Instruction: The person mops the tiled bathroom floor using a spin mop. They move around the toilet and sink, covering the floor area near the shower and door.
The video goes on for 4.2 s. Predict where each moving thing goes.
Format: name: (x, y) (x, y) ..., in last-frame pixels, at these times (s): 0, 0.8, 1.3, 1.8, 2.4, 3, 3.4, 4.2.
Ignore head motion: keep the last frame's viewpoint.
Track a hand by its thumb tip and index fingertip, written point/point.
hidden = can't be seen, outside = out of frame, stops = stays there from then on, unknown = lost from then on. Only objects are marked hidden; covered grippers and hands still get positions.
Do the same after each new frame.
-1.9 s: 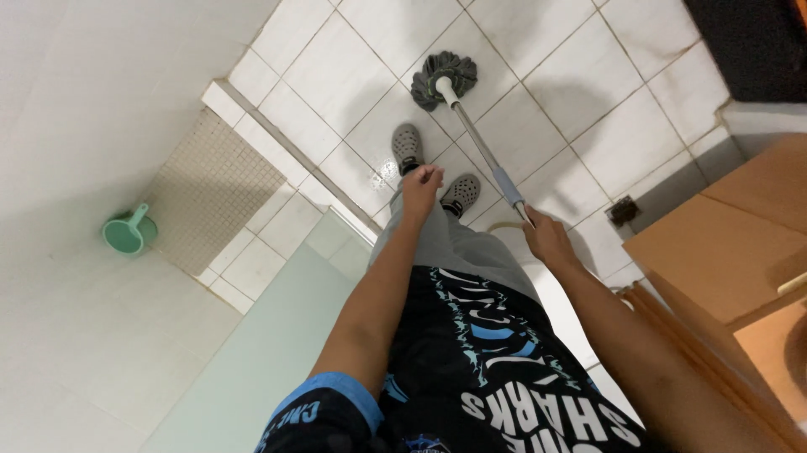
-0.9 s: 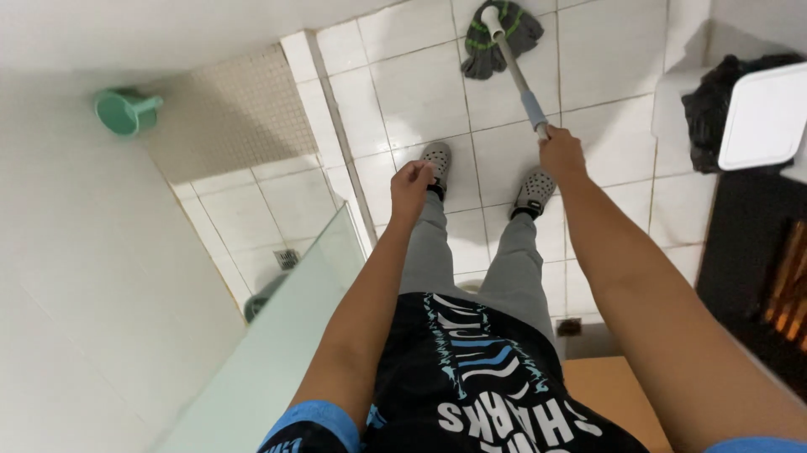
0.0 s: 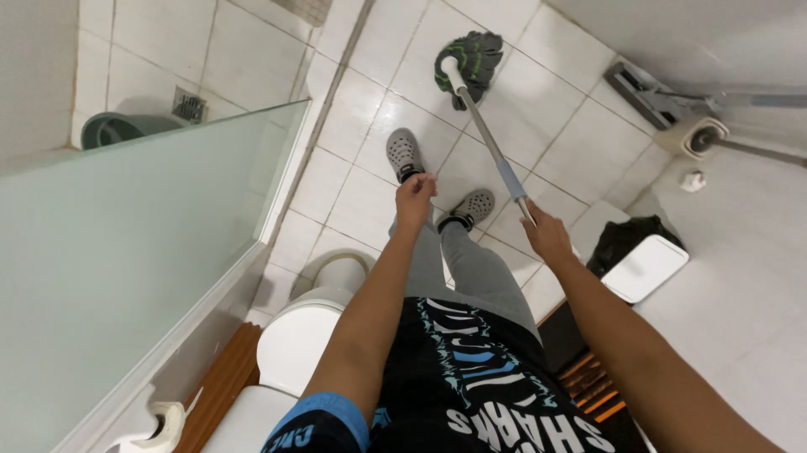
spin mop with grey-green head and metal handle: (509, 177) (441, 47) (484, 143) (528, 238) (450, 161) (430, 169) (497, 259) (420, 208)
left hand: (434, 180)/(435, 179) (375, 154)/(380, 151) (430, 220)/(434, 214) (456, 268)/(458, 263) (395, 251)/(397, 247) (398, 272)/(401, 266) (452, 299)/(457, 298) (387, 294)/(394, 298)
right hand: (521, 218)/(525, 200) (451, 85)/(462, 72) (501, 172)/(507, 157) (550, 268)/(556, 252) (468, 184)/(472, 172) (448, 196)/(454, 182) (521, 288)/(525, 270) (440, 230)/(442, 216)

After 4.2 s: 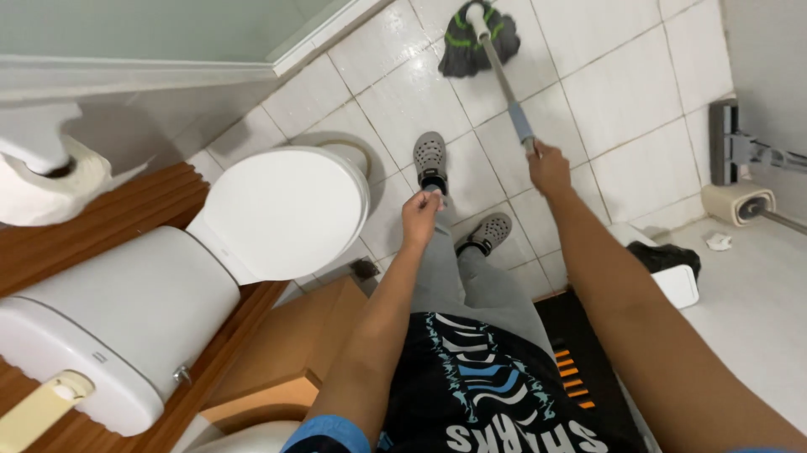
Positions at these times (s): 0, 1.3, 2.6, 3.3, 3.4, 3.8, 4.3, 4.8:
spin mop with grey-green head and metal handle: (520, 121) (564, 277) (571, 91) (523, 317) (524, 317) (538, 234) (628, 118) (679, 106)
left hand: (437, 193)/(441, 202) (522, 253)/(521, 260) (450, 177)/(449, 188) (476, 257)/(470, 259) (483, 257)/(477, 260) (489, 223)/(481, 228) (505, 89)/(502, 94) (624, 58)/(625, 57)
right hand: (530, 155)/(534, 143) (572, 319)/(575, 303) (572, 133)/(566, 129) (513, 357)/(514, 345) (515, 354)/(517, 343) (531, 262)/(535, 251) (613, 149)/(617, 150) (670, 159)/(664, 153)

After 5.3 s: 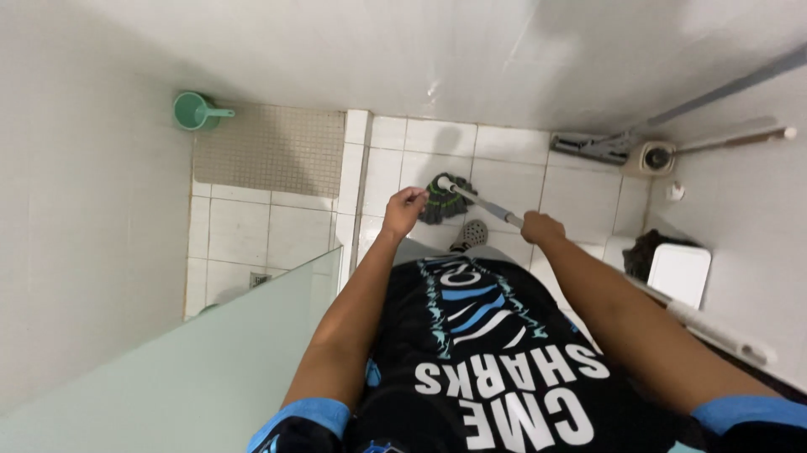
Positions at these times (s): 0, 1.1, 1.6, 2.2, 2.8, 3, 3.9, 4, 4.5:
spin mop with grey-green head and metal handle: (497, 211) (451, 241) (450, 261) (461, 302) (440, 274) (435, 268) (493, 306) (501, 330) (503, 343)
left hand: (427, 196)/(428, 193) (439, 163)/(442, 165) (459, 205)/(459, 209) (499, 240)/(493, 234) (502, 244)/(496, 241) (491, 237)/(488, 236) (577, 296)/(570, 296) (577, 307)/(571, 306) (570, 284)/(564, 285)
right hand: (527, 226)/(529, 226) (441, 269)/(444, 274) (428, 279)/(427, 281) (434, 296)/(430, 301) (409, 258)/(409, 262) (404, 253)/(404, 257) (484, 292)/(477, 289) (493, 315)/(487, 310) (491, 325)/(484, 322)

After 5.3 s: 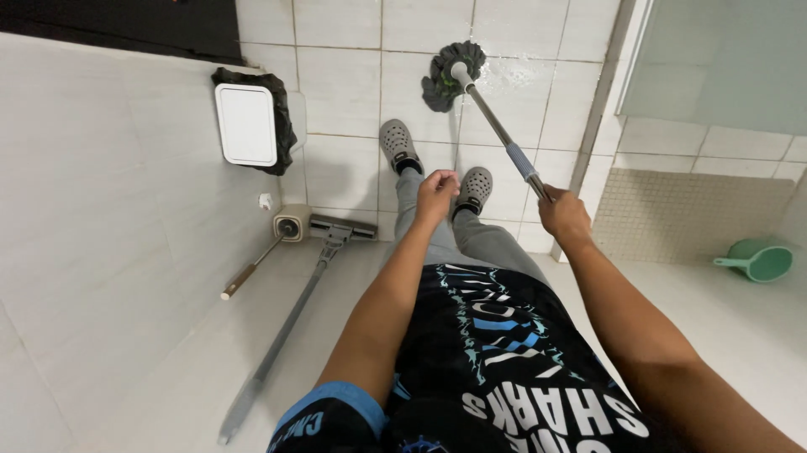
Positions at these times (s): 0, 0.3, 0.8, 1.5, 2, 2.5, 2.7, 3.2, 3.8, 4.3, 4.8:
spin mop with grey-green head and metal handle: (520, 160) (464, 105) outside (508, 140) (479, 3) outside outside (502, 82) (558, 228) (577, 251) (666, 243)
left hand: (453, 179)/(456, 175) (403, 148)/(407, 143) (364, 85)/(370, 88) (431, 116)/(436, 113) (364, 25)/(370, 24) outside outside (436, 0)/(445, 1) (555, 146)/(557, 150) (629, 164)/(628, 170) (675, 178)/(671, 183)
right hand: (541, 198)/(543, 187) (478, 138)/(484, 131) (476, 40)/(469, 42) (523, 185)/(527, 174) (498, 33)/(503, 34) outside outside (499, 128)/(501, 126) (534, 258)/(533, 253) (538, 285)/(537, 282) (628, 264)/(624, 262)

